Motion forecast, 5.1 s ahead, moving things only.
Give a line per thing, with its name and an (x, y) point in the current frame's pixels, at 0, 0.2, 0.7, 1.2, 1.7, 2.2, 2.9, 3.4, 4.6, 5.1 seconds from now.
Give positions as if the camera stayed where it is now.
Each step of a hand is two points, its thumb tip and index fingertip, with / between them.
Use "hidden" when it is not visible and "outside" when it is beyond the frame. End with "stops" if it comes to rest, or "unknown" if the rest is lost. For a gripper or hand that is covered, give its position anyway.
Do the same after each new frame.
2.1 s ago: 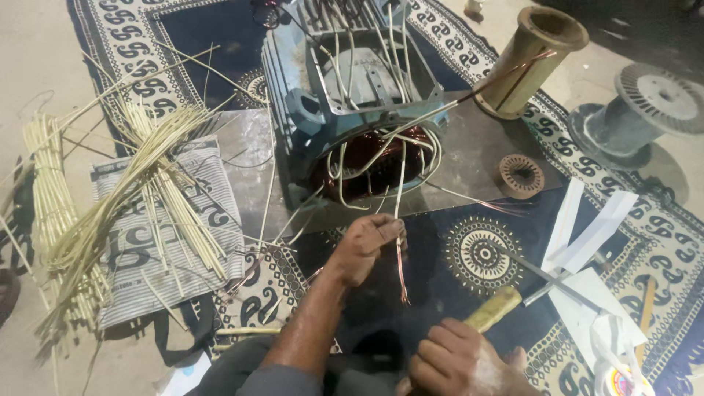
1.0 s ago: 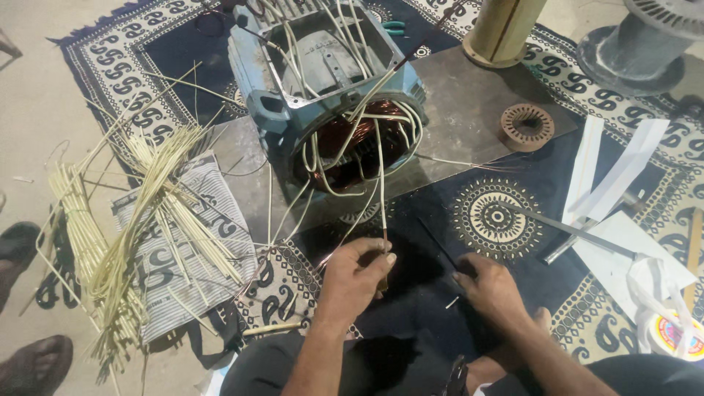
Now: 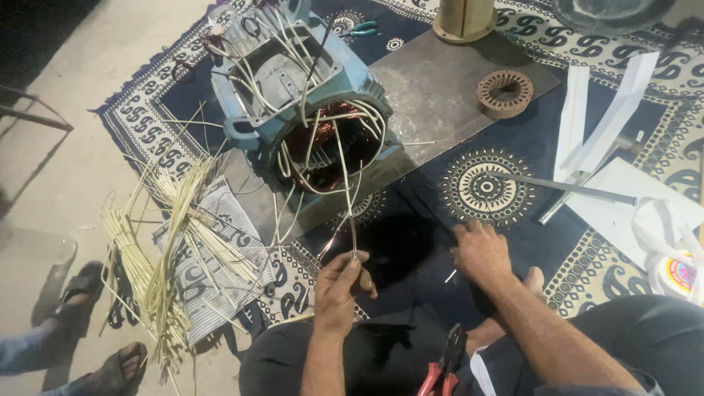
yellow-handled scraping blade: (456, 229) (455, 232) (455, 229) (463, 235) (460, 230) (458, 231) (469, 234) (520, 196) (362, 150) (446, 140)
white-sleeved copper wire lead: (352, 218) (349, 219) (340, 199) (273, 165) (269, 162) (274, 161) (292, 162) (303, 139) (346, 154) (348, 153)
left hand: (355, 262)/(366, 258) (356, 265)/(344, 242) (348, 221)/(343, 204) (242, 163)/(247, 169) (253, 160)/(239, 150) (242, 158)/(240, 154) (288, 163)/(276, 154) (303, 145)/(299, 138) (356, 166)/(365, 154) (365, 162)/(371, 161)
right hand: (453, 250)/(459, 236) (435, 252)/(446, 251) (438, 260)/(438, 246) (434, 271)/(436, 250) (436, 268)/(442, 249) (437, 262)/(446, 244) (467, 253)/(478, 228) (507, 204)/(504, 203) (364, 160)/(366, 148) (420, 104)/(423, 78)

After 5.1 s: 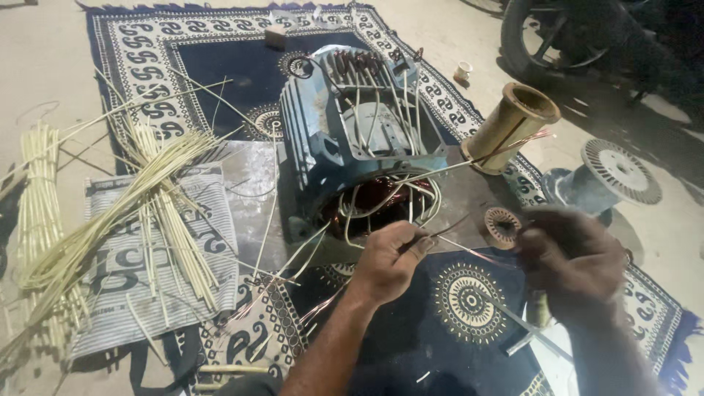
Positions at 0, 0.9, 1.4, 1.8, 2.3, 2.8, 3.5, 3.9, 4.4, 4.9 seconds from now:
yellow-handled scraping blade: (535, 270) (441, 263) (502, 323) (455, 306) (441, 331) (482, 343) (489, 333) (502, 349) (511, 248) (503, 224)
white-sleeved copper wire lead: (410, 225) (416, 239) (412, 242) (411, 241) (405, 243) (412, 248) (413, 244) (411, 243) (407, 236) (404, 237)
left hand: (427, 243)/(427, 243) (420, 263)/(430, 255) (432, 270)/(431, 261) (421, 273)/(429, 262) (426, 271)/(427, 263) (421, 298)/(432, 268) (426, 282)/(435, 266) (427, 277)/(431, 267) (420, 271)/(423, 266) (413, 272)/(423, 266)
right hand: (530, 231)/(530, 210) (443, 269)/(443, 262) (505, 294)/(518, 269) (463, 269)/(456, 269) (446, 297)/(457, 277) (503, 298)/(487, 297) (505, 286)/(495, 283) (531, 318)/(515, 309) (508, 257)/(496, 234) (437, 279)/(446, 253)

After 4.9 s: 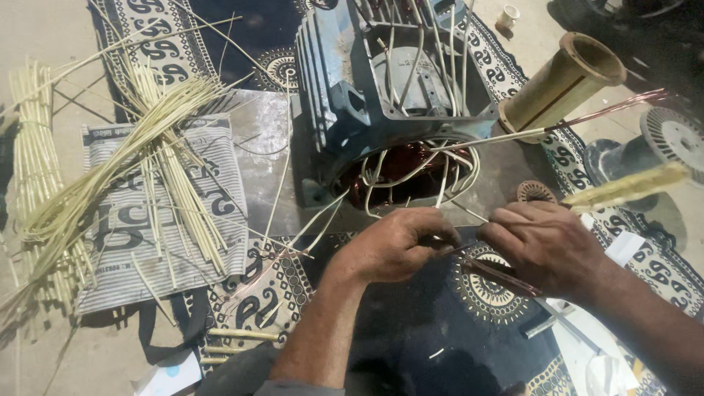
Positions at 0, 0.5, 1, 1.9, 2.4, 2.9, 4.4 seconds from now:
yellow-handled scraping blade: (561, 205) (578, 254) (555, 220) (557, 244) (561, 290) (556, 371) (507, 322)
white-sleeved copper wire lead: (437, 211) (441, 220) (440, 219) (446, 222) (444, 220) (446, 223) (440, 211)
left hand: (444, 251)/(456, 245) (438, 259)/(457, 255) (438, 259)/(456, 252) (443, 262)/(456, 256) (439, 262)/(460, 257) (440, 260)/(460, 257) (448, 234)/(452, 230)
right hand: (471, 260)/(484, 232) (485, 322)/(507, 307) (462, 274)/(484, 261) (468, 280)/(489, 276) (479, 301)/(524, 281) (488, 382)/(514, 374) (487, 301)/(473, 289)

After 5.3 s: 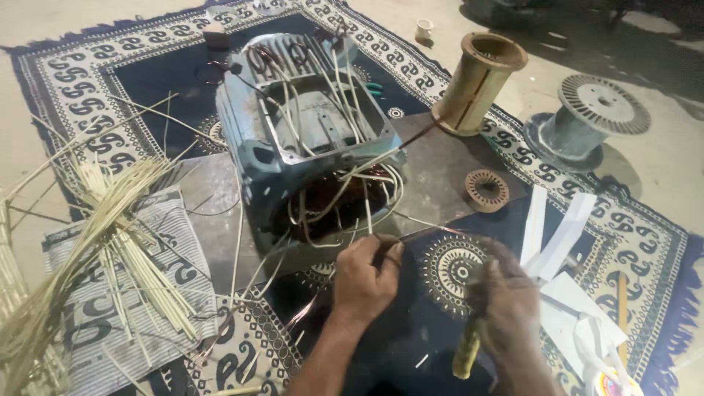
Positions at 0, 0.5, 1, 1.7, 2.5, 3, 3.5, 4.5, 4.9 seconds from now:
yellow-handled scraping blade: (477, 308) (497, 288) (425, 317) (432, 259) (462, 310) (451, 315) (446, 288) (503, 336) (488, 340)
white-sleeved copper wire lead: (371, 233) (361, 237) (366, 235) (362, 227) (372, 240) (376, 241) (375, 242) (362, 241) (284, 217)
left hand: (395, 245)/(392, 241) (385, 250)/(382, 249) (389, 253)/(388, 248) (362, 248)/(366, 238) (386, 263)/(392, 255) (372, 274)/(389, 264) (371, 279)/(387, 262) (365, 267)/(366, 261) (271, 214)/(274, 210)
right hand: (491, 260)/(480, 244) (533, 218)/(515, 221) (404, 241)/(396, 245) (373, 250)/(369, 235) (437, 262)/(440, 244) (411, 325)/(410, 286) (396, 298)/(386, 260) (450, 355)/(450, 305) (430, 337)/(427, 310)

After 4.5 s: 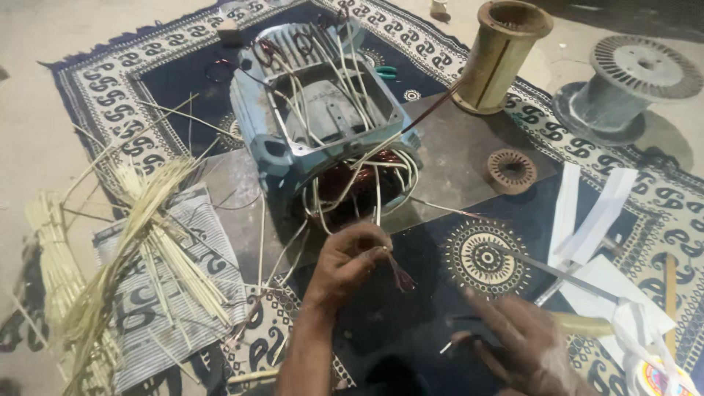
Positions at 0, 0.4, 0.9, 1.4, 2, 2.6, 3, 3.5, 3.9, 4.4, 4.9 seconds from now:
yellow-handled scraping blade: (528, 320) (515, 325) (514, 325) (510, 324) (509, 328) (493, 329) (489, 329) (494, 331) (491, 333) stops
white-sleeved copper wire lead: (378, 228) (300, 207) (291, 206) (307, 214) (352, 221) (357, 247) (343, 234) (368, 258) (373, 267) (353, 257) (345, 258)
left hand: (383, 253)/(383, 247) (288, 205)/(291, 201) (247, 205)/(250, 201) (276, 212)/(280, 202) (358, 249)/(358, 241) (293, 275)/(329, 259) (324, 224)/(338, 256) (377, 278)/(386, 271) (384, 312)/(391, 306) (326, 309)/(359, 315) (280, 270)/(322, 286)
right hand: (472, 340)/(471, 289) (454, 322)/(450, 295) (449, 318)/(450, 291) (441, 321)/(437, 299) (440, 320)/(437, 301) (425, 333)/(424, 325) (423, 339)/(422, 333) (426, 340)/(429, 332) stops

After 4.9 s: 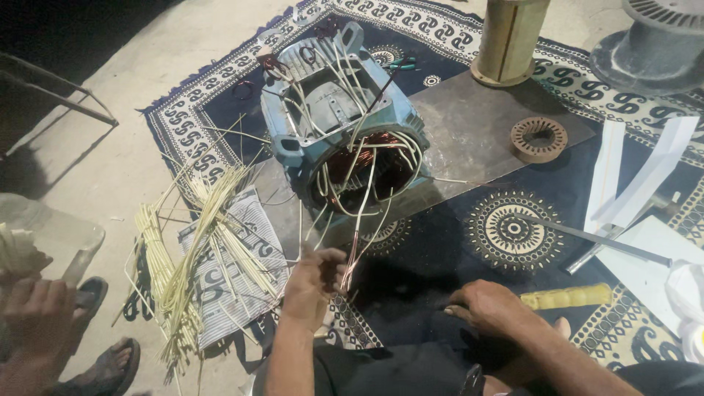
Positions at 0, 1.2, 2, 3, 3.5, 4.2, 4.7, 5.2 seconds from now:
yellow-handled scraping blade: (517, 301) (518, 302) (509, 301) (508, 299) (507, 298) (524, 297) (504, 292) (518, 297)
white-sleeved copper wire lead: (357, 231) (389, 209) (390, 196) (364, 156) (368, 117) (393, 135) (382, 128) (379, 138)
left hand: (302, 242)/(341, 256) (392, 230)/(410, 215) (420, 213)/(417, 203) (356, 150)/(361, 152) (375, 104)/(381, 100) (398, 169)/(386, 126) (387, 158)/(399, 147) (363, 150)/(364, 169)
right hand: (449, 311)/(456, 306) (450, 313)/(453, 308) (462, 311)/(447, 303) (444, 312)/(447, 306) (446, 309)/(449, 305) (467, 328)/(460, 312) (450, 306)/(457, 303) (448, 301)/(450, 295)

